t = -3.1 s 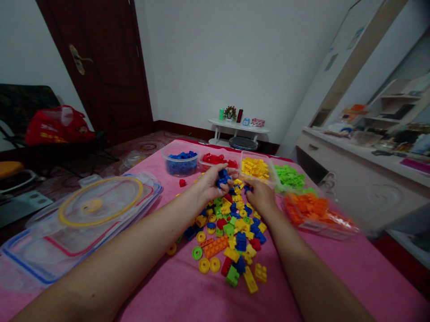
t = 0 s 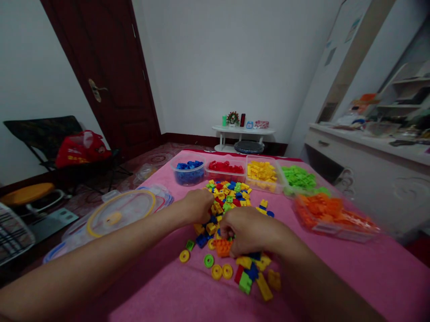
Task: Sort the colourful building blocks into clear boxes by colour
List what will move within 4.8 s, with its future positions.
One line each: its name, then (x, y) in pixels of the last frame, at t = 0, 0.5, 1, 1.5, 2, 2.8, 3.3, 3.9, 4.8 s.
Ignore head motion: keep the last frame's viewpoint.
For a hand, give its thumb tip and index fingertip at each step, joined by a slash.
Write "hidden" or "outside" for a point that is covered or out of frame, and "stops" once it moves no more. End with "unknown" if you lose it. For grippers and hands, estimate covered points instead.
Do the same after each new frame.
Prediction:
long orange plate block: (223, 247) (259, 197) hidden hidden hidden (337, 197) (338, 209) hidden hidden
left hand: (208, 213)/(210, 213) (228, 175)/(230, 174) (222, 176)/(228, 174) (222, 178)/(226, 175) (223, 179)/(226, 176) (224, 179)/(226, 176) (225, 179)/(227, 176) (225, 179)/(227, 177) (216, 191)/(216, 192)
right hand: (236, 248)/(225, 240) (269, 202)/(257, 192) (319, 179)/(326, 183) (352, 209)/(333, 203) (349, 210)/(334, 203) (352, 206)/(345, 201) (343, 201)/(329, 192) (339, 207)/(335, 207) (266, 193)/(259, 191)

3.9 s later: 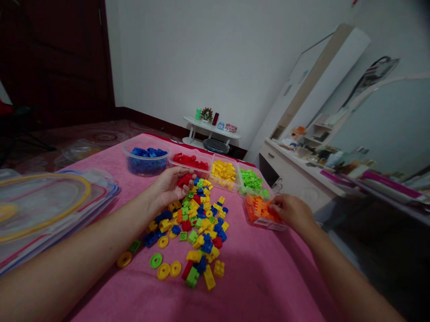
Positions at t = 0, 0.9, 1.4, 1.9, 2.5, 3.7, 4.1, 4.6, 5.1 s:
handful of red blocks: (185, 180) hidden hidden (176, 183) (180, 183) hidden hidden hidden hidden
left hand: (190, 174)/(192, 171) (177, 184)/(177, 186) (177, 203)/(179, 197) (191, 177)/(182, 181) (187, 164)/(193, 178) unknown
right hand: (273, 205)/(271, 205) (226, 191)/(220, 189) (198, 203)/(198, 198) (202, 195)/(201, 193) (202, 193)/(201, 189) (217, 170)/(213, 169) (201, 197)/(197, 187) (209, 198)/(204, 197) (205, 207)/(207, 205)

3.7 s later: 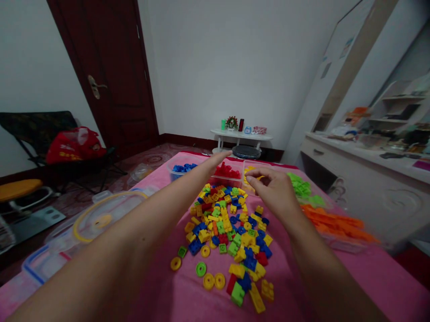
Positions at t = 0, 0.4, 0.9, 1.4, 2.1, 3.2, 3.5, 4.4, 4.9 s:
handful of blue blocks: hidden hidden hidden (220, 192) hidden (233, 205) (222, 185) hidden hidden
right hand: (249, 177)/(245, 177) (237, 206)/(231, 196) (245, 208)/(240, 207) (242, 218)/(244, 215) (248, 197)/(251, 196) (231, 193)/(230, 188) (241, 180)/(240, 181) (241, 211)/(238, 207) (243, 203)/(240, 197)

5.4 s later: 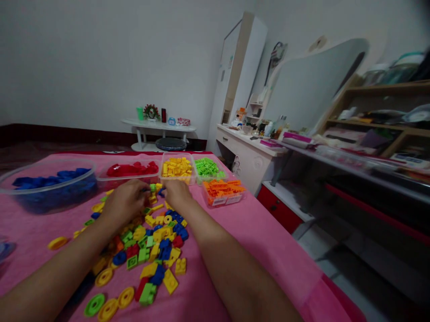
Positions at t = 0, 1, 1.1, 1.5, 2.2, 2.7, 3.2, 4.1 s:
handful of blue blocks: hidden (135, 194) (136, 195) (144, 201) (84, 154) hidden hidden hidden
left hand: (151, 191)/(153, 189) (145, 184)/(148, 184) (146, 184)/(149, 185) (146, 175)/(159, 187) (88, 147)/(93, 148) (113, 170)/(117, 169) (138, 196)/(146, 196) (111, 172)/(123, 176)
right hand: (167, 190)/(166, 189) (170, 218)/(165, 214) (170, 218)/(166, 214) (151, 191)/(151, 184) (153, 176)/(152, 177) (162, 184)/(159, 185) (157, 199)/(148, 194) (132, 192)/(133, 201)

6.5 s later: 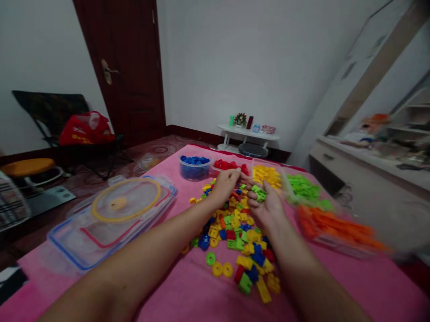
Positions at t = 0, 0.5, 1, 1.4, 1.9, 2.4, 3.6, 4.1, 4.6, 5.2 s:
handful of green blocks: (259, 193) (282, 185) hidden hidden hidden hidden hidden hidden hidden hidden
handful of blue blocks: hidden hidden hidden hidden hidden (225, 230) (240, 197) (230, 180) hidden hidden
left hand: (242, 170)/(250, 180) (240, 172)/(245, 182) (245, 181)/(245, 190) (238, 176)/(239, 184) (232, 172)/(234, 179) (232, 174)/(233, 180) (251, 181)/(254, 192) (232, 170)/(236, 174) unknown
right hand: (264, 181)/(255, 182) (287, 175)/(280, 175) (296, 164)/(297, 168) (230, 305)/(216, 254) (201, 233)/(201, 214) (228, 231)/(222, 226) (247, 195)/(248, 188) (252, 202)/(250, 201) (254, 197)/(252, 196) (238, 230)/(232, 223)

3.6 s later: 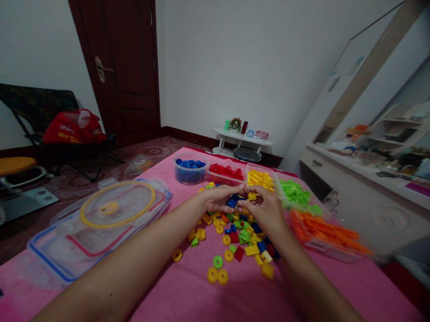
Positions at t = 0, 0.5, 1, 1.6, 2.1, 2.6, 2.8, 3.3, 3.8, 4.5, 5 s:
handful of blue blocks: (234, 201) (224, 184) hidden hidden hidden hidden hidden hidden hidden hidden hidden
handful of red blocks: hidden hidden hidden hidden hidden hidden hidden (241, 256) (249, 234) (259, 208) (251, 213)
left hand: (245, 185)/(248, 197) (227, 175)/(231, 178) unknown
right hand: (242, 200)/(242, 192) (246, 207)/(244, 205) (248, 201)/(246, 200) (232, 235)/(226, 227) (232, 237)/(229, 227) (240, 232)/(234, 226) (236, 240)/(234, 234) (247, 255)/(239, 252) (245, 200)/(246, 200) (259, 188)/(251, 191) (253, 189)/(242, 195)

